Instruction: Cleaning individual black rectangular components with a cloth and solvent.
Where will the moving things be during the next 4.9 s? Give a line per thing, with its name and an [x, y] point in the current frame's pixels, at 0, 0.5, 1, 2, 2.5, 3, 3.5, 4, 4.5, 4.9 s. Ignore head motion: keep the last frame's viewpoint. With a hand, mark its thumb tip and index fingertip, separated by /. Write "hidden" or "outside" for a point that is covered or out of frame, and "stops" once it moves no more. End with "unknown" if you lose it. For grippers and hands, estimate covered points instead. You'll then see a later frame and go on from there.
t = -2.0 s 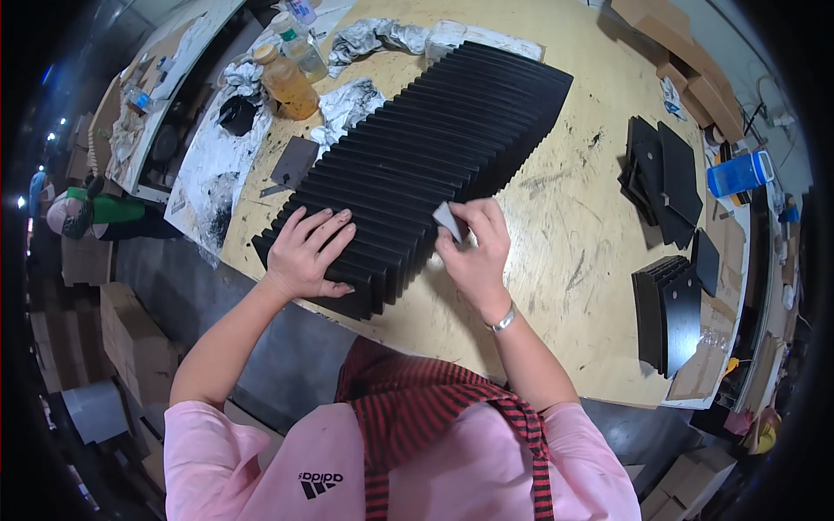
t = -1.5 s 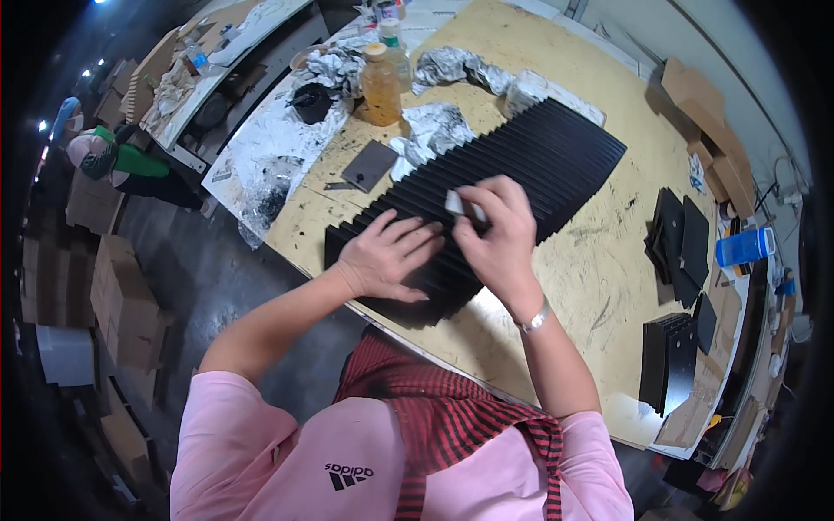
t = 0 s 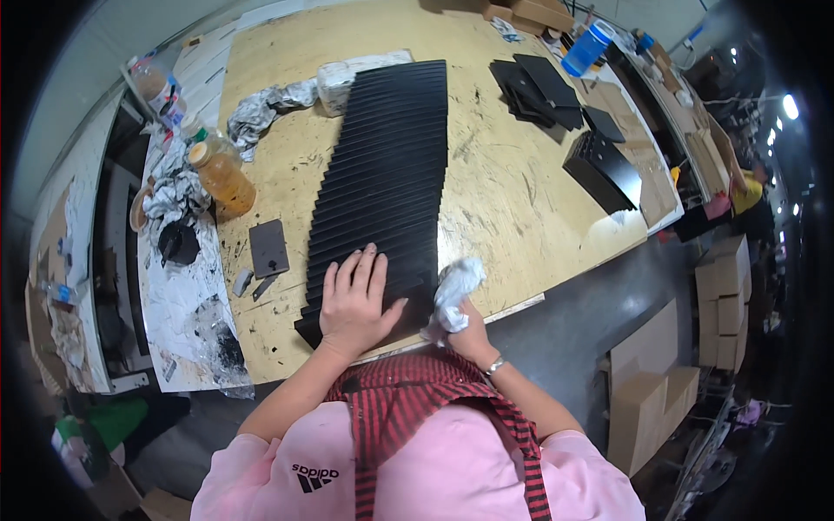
long stack of black rectangular panels: [380, 195] [385, 196] [396, 187] [395, 188] [400, 179] [386, 180] [384, 181] [381, 177] [374, 181] [368, 180]
crumpled white cleaning cloth: [455, 294] [449, 255] [440, 205] [430, 231] [422, 186] [437, 240] [429, 173] [426, 152] [445, 181] [442, 150]
left hand: [399, 300]/[380, 257] [388, 303]/[373, 261] [385, 296]/[369, 256] [383, 296]/[366, 256] [380, 292]/[362, 252] [394, 305]/[359, 268] [391, 308]/[351, 270] [390, 314]/[350, 273] [388, 322]/[351, 284] [387, 327]/[350, 291]
right hand: [439, 322]/[443, 294] [456, 267]/[463, 240] [439, 203]/[440, 204] [433, 252]/[436, 232] [418, 206]/[429, 188] [441, 247]/[438, 234] [439, 191]/[436, 177] [434, 169]/[431, 155] [447, 181]/[439, 171] [450, 158]/[442, 144]

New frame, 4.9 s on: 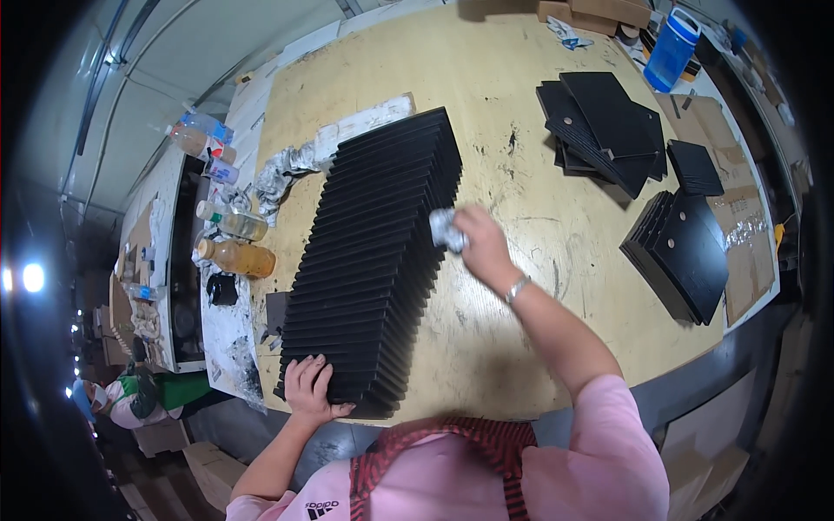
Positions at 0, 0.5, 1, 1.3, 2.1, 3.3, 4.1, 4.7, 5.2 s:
long stack of black rectangular panels: [369, 258] [374, 260] [374, 263] [378, 260] [367, 279] [366, 283] [368, 290] hidden hidden
crumpled white cleaning cloth: [447, 229] [447, 121] [444, 125] [457, 115] [417, 230] [369, 345] [295, 341] [338, 334] [305, 336]
left hand: [357, 405]/[328, 370] [359, 405]/[331, 367] [359, 407]/[331, 371] [360, 403]/[332, 367] [364, 393]/[336, 357] [347, 384]/[331, 362] [292, 354]/[299, 350] [341, 347]/[337, 342] [318, 341]/[318, 333]
right hand: [464, 234]/[450, 220] [467, 145]/[456, 120] [469, 152]/[451, 125] [484, 143]/[471, 112] [446, 269]/[421, 235] [383, 399]/[425, 343] [372, 391]/[420, 341] unknown

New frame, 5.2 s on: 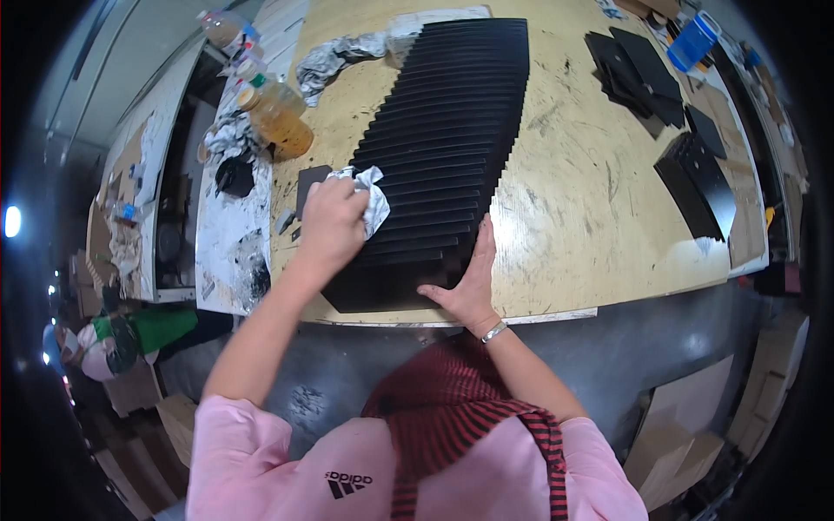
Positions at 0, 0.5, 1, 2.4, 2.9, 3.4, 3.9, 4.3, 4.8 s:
long stack of black rectangular panels: hidden [425, 149] [427, 161] hidden hidden [425, 156] [434, 156] [436, 136] [435, 140]
crumpled white cleaning cloth: [361, 199] [433, 183] [318, 233] [423, 198] [311, 223] [430, 228] [404, 160] [458, 157] [503, 148]
left hand: [376, 206]/[379, 196] [440, 202]/[442, 198] [316, 245]/[311, 223] [415, 215]/[411, 216] [325, 231]/[323, 227] [439, 256]/[439, 256] [397, 179]/[396, 166] [461, 180]/[462, 170] [503, 167]/[508, 152]

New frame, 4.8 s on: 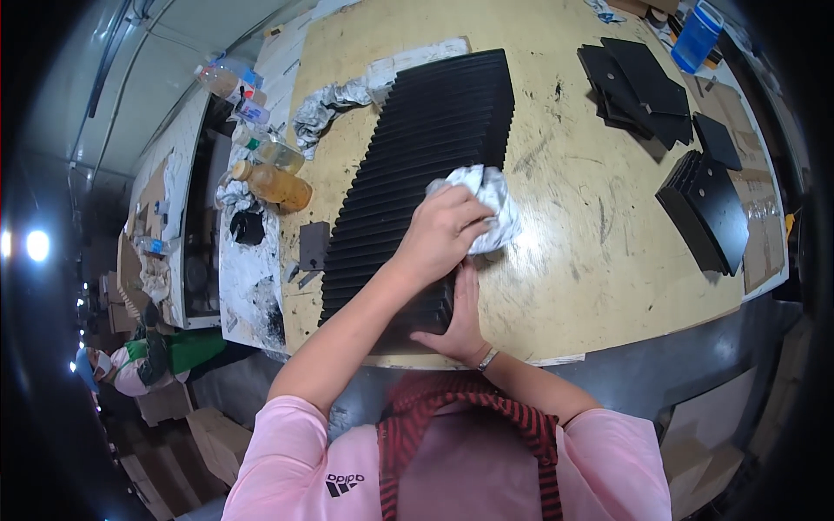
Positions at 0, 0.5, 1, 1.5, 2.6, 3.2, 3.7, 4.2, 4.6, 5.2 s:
crumpled white cleaning cloth: [478, 207] [453, 164] [408, 180] [392, 151] [454, 69] [487, 61] [397, 122] [303, 198] [301, 222] [301, 212]
left hand: [479, 226]/[483, 211] [440, 189]/[448, 179] [393, 198]/[403, 188] [371, 169]/[388, 159] [442, 79]/[445, 70] [476, 77]/[482, 65] [384, 146]/[393, 137] [306, 211]/[314, 201] [319, 237]/[322, 217] [301, 222]/[297, 210]

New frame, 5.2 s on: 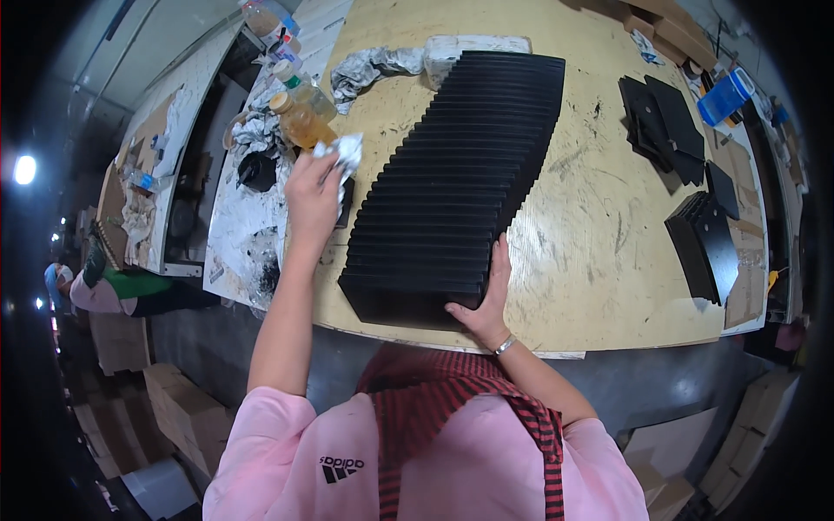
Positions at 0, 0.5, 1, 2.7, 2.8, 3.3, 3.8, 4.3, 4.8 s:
long stack of black rectangular panels: [456, 182] [458, 188] [453, 188] [463, 182] [465, 179] [471, 168] [476, 166] [457, 173] [466, 208]
crumpled white cleaning cloth: [341, 159] [376, 216] [352, 178] stops
left hand: [337, 169]/[336, 156] [360, 247]/[369, 241] [368, 272]/[362, 245] [389, 290]/[356, 236] [399, 290]/[366, 237] [373, 194]/[374, 165] [500, 78]/[489, 54] [515, 76]/[495, 50] [507, 115]/[468, 101]
right hand: [441, 306]/[497, 240] [448, 304]/[504, 241] [447, 304]/[502, 239] [450, 312]/[495, 252] [458, 310]/[498, 253] [463, 297]/[511, 231] [463, 307]/[500, 244] unknown

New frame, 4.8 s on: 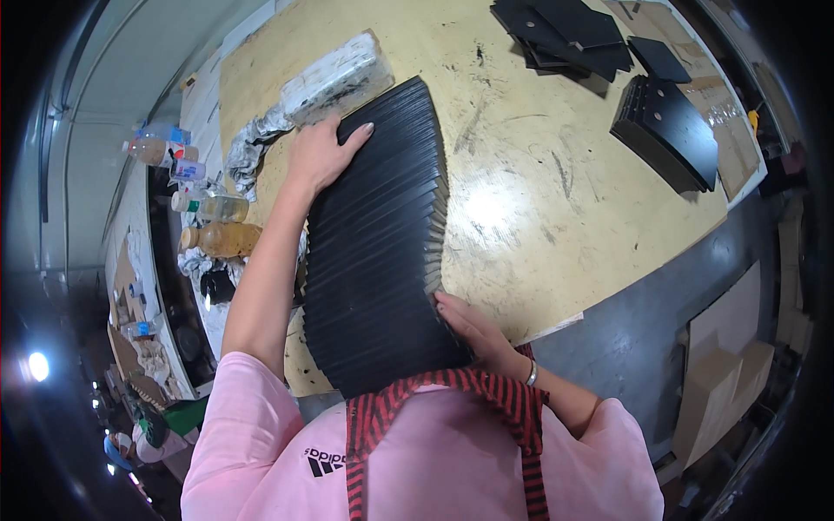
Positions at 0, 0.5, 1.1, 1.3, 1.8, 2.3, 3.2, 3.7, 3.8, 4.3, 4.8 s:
long stack of black rectangular panels: [378, 247] [373, 241] [385, 225] [389, 228] [387, 235] [381, 237] [387, 231] [392, 234] [391, 234] [387, 239] [394, 228]
white wrapped brick-shaped block: [338, 82] [338, 82] [345, 84] [349, 101] [326, 112] stops
left hand: [373, 129]/[336, 134] [357, 144]/[333, 118] [342, 73]/[326, 66] [333, 96]/[335, 87] [290, 179]/[315, 160] [298, 309]/[324, 279] [291, 263]/[316, 232] [328, 341]/[358, 307] [334, 341]/[364, 307] [308, 306]/[336, 266] [278, 225]/[310, 195]
right hand: [440, 364]/[437, 304] [469, 189]/[473, 137] [421, 100]/[419, 81] [424, 96]/[422, 77] [442, 100]/[439, 85] [451, 237]/[452, 198] [468, 175]/[459, 146] [465, 342]/[481, 251] [469, 339]/[478, 252] [506, 249]/[477, 203] [474, 99]/[461, 86]

